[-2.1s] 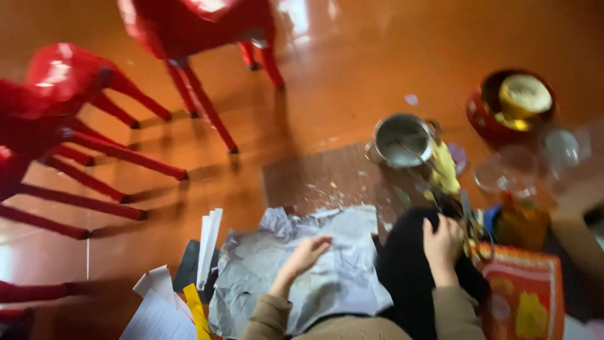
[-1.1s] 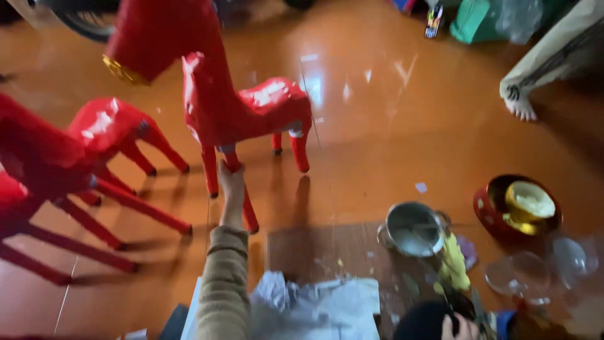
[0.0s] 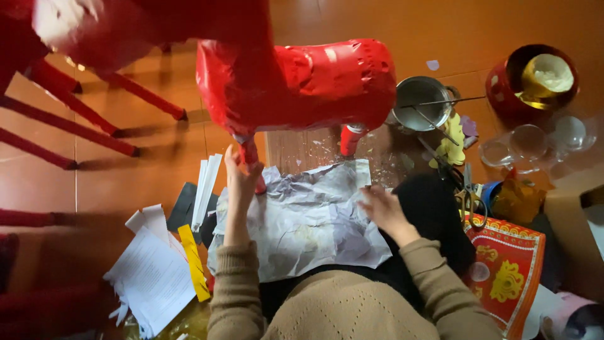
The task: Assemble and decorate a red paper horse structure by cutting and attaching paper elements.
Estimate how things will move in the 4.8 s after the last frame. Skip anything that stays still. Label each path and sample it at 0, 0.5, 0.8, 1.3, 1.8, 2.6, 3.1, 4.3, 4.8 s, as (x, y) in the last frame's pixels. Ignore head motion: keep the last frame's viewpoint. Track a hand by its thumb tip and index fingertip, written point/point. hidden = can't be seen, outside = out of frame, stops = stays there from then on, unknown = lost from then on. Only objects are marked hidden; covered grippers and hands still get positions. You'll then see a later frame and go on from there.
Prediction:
red and yellow printed saddle paper: (502, 274) (502, 274) (502, 274) (490, 259) (501, 263) (409, 205) (335, 214) (321, 243) hidden
red and yellow printed saddle paper: hidden hidden hidden hidden (593, 336) (593, 336) (486, 268) (437, 245) (457, 264)
left hand: (262, 165)/(230, 146) (323, 242)/(316, 234) (333, 236)/(332, 226) (337, 244)/(338, 235) (329, 233)/(334, 223) (352, 229)/(355, 202) (308, 211)/(305, 211) (307, 230)/(337, 237) unknown
right hand: (362, 202)/(361, 191) (378, 215)/(379, 211) (440, 208)/(445, 199) (529, 268)/(543, 265) (526, 280)/(536, 282) (401, 236)/(392, 240) (505, 263)/(535, 264) (351, 197)/(354, 185) (376, 249)/(359, 229)

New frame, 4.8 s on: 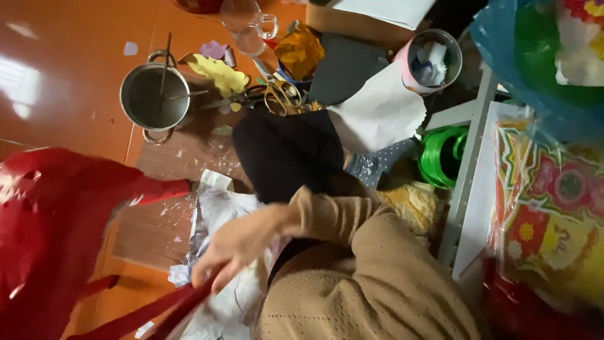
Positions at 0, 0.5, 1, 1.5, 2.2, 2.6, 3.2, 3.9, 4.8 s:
red paper horse: (38, 246) (38, 246) (38, 246) (38, 246) (38, 246) (38, 246) (27, 274) (29, 272) (42, 252)
red and yellow printed saddle paper: (189, 304) (167, 269) (207, 247) (215, 240) (207, 243) (217, 235) stops
wooden glue brush: (187, 94) (187, 94) (187, 94) (187, 94) (187, 94) (174, 99) (173, 132) outside outside
right hand: (220, 286)/(198, 288) (209, 210)/(196, 204) (203, 196)/(195, 196) (226, 210)/(218, 200) (211, 209)/(191, 207) (185, 102)/(184, 99) (197, 137)/(194, 141) outside (50, 324)/(38, 327)

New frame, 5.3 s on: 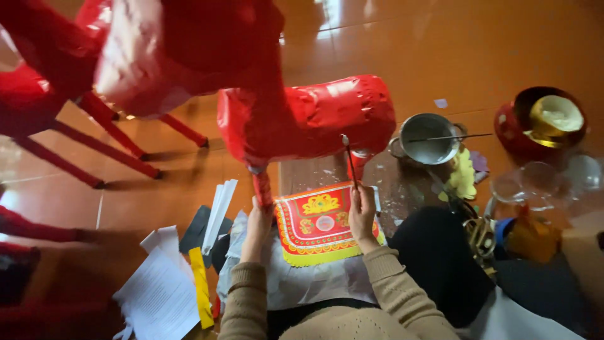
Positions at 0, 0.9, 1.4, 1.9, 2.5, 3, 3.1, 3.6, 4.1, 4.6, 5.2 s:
wooden glue brush: (352, 165) (272, 178) (357, 162) (425, 153) (403, 162) (393, 206) (391, 217) (337, 237) hidden hidden hidden
left hand: (273, 206)/(265, 201) (278, 206)/(266, 202) (276, 208)/(265, 203) (271, 210)/(270, 204) (304, 229)/(294, 215) (318, 239)/(297, 212) (318, 240)/(298, 212) (319, 245)/(298, 213) (318, 247)/(298, 213) (317, 249)/(299, 213) (376, 286)/(384, 268)
right hand: (356, 189)/(352, 183) (285, 196)/(285, 194) (362, 183)/(359, 181) (436, 172)/(434, 170) (411, 179)/(404, 180) (413, 200)/(407, 202) (389, 217)/(384, 215) (353, 230)/(352, 229) (360, 223)/(358, 224) (341, 210)/(343, 210) (432, 165)/(427, 159)

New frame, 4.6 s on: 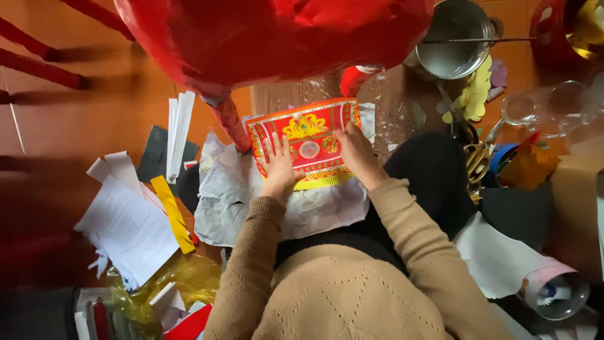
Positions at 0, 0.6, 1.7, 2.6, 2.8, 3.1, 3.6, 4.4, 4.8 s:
pale yellow paper cutout: hidden hidden (483, 79) (526, 66) (545, 64) (564, 64) (315, 146) stops
bunch of pale yellow paper cutouts: (477, 90) (477, 90) (462, 93) (481, 78) (510, 63) (486, 76) stops
left hand: (306, 177)/(284, 137) (373, 228)/(383, 207) (339, 197)/(341, 188) (343, 194)/(345, 184) (343, 195)/(344, 184) (343, 195)/(346, 184) (287, 131)/(311, 133) (316, 139)/(316, 119) (317, 148)/(316, 122)
right hand: (338, 140)/(340, 139) (460, 84)/(456, 74) (481, 95)/(499, 89) (511, 83)/(484, 97) (486, 86)/(526, 77) (539, 90)/(540, 92) (320, 161)/(319, 141) (323, 158)/(326, 151) (325, 157)/(322, 153)

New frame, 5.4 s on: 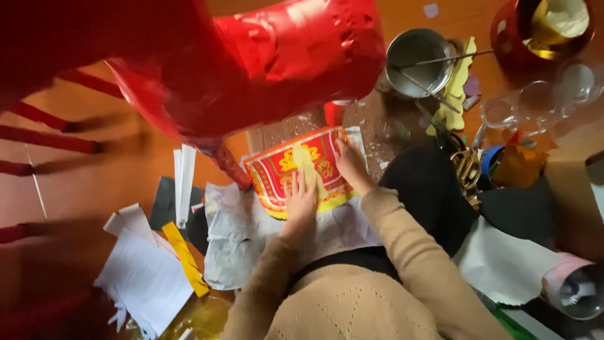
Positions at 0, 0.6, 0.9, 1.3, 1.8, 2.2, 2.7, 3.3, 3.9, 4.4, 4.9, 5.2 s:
red and yellow printed saddle paper: (302, 175) (300, 181) (308, 187) (302, 199) (314, 166) (305, 196) (295, 180) (298, 146) (286, 133) (288, 135) (290, 128) (291, 126)
pale yellow paper cutout: (306, 168) (306, 177) (310, 183) (305, 197) (318, 159) (302, 176) (298, 170) (301, 139) (291, 127) (291, 128) (290, 125) (290, 133)
left hand: (315, 194)/(317, 176) (306, 212)/(301, 198) (303, 189)/(291, 160) (297, 177)/(298, 170) (248, 175)/(244, 169) (229, 176)/(227, 174) (211, 166)/(212, 169) (202, 143)/(200, 148) (190, 143)/(191, 150) (188, 139)/(187, 150) (274, 97)/(271, 91) (309, 62)/(275, 35)
right hand: (333, 153)/(336, 148) (335, 148)/(332, 144) (331, 172)/(319, 163) (317, 179)/(311, 173) (385, 120)/(383, 122) (365, 157)/(364, 130) (365, 130)/(364, 123) (369, 83)/(377, 83) (362, 65)/(366, 68) stops

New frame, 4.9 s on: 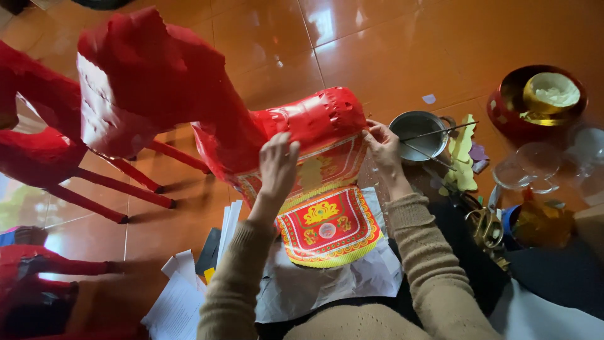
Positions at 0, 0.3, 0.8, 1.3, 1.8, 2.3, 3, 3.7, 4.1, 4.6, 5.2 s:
red and yellow printed saddle paper: (310, 172) (311, 172) (310, 172) (307, 174) (308, 177) (309, 178) (302, 189) (314, 183) (324, 192) (328, 186) (345, 177)
pale yellow paper cutout: (311, 173) (312, 179) (314, 178) (313, 181) (313, 183) (313, 182) (316, 181) (318, 180) (327, 189) (332, 182) (352, 174)
left hand: (296, 148)/(294, 145) (320, 127)/(299, 113) (315, 128)/(299, 117) (314, 129)/(299, 119) (315, 127)/(298, 119) (318, 129)/(299, 120) (250, 182)/(182, 165) (235, 217)/(233, 215) (280, 236)/(272, 216) (270, 221)/(269, 217) (245, 230)/(246, 231)
right hand: (359, 130)/(363, 133) (359, 129)/(363, 132) (374, 142)/(373, 142) (317, 173)/(311, 168) (339, 152)/(340, 150) (353, 148)/(358, 131) (299, 189)/(292, 175) (372, 173)/(379, 155) (372, 191)/(372, 180) (368, 182)/(369, 178) (410, 190)/(412, 180)

